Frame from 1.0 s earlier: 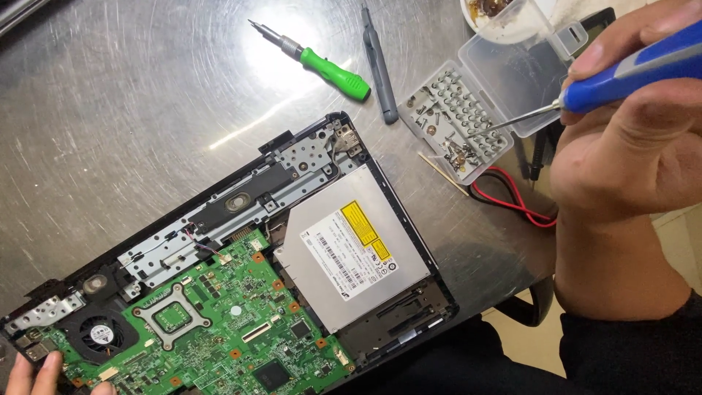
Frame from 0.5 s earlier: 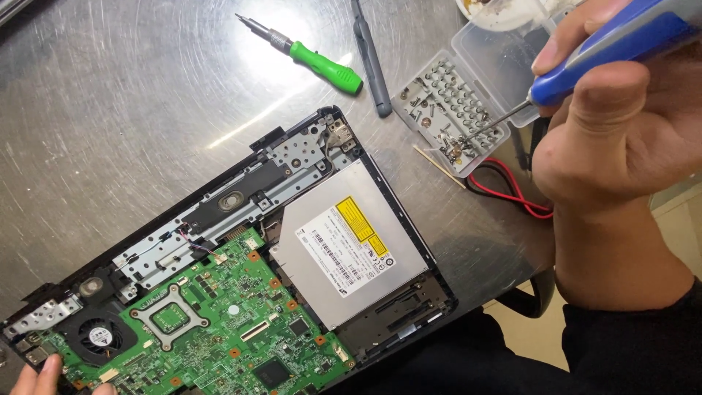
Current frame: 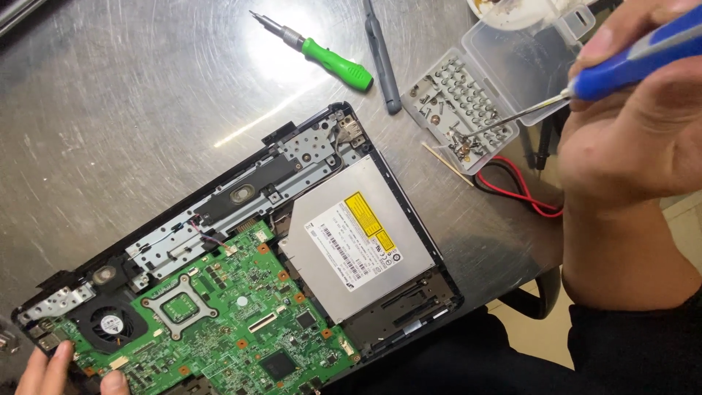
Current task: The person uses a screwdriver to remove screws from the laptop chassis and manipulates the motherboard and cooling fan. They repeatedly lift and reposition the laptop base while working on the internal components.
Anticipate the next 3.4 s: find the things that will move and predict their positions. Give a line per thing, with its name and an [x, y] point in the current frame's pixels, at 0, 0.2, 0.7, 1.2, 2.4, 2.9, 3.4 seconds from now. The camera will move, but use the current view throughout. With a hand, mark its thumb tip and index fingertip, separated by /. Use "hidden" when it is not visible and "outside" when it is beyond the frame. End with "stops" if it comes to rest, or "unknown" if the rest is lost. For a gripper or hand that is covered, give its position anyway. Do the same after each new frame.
blue and gray screwdriver: [623, 72] [639, 70] [623, 71] [599, 77] hidden hidden hidden
right hand: [681, 76]/[642, 62] outside/[649, 39] outside/[680, 8] [671, 45]/outside unknown

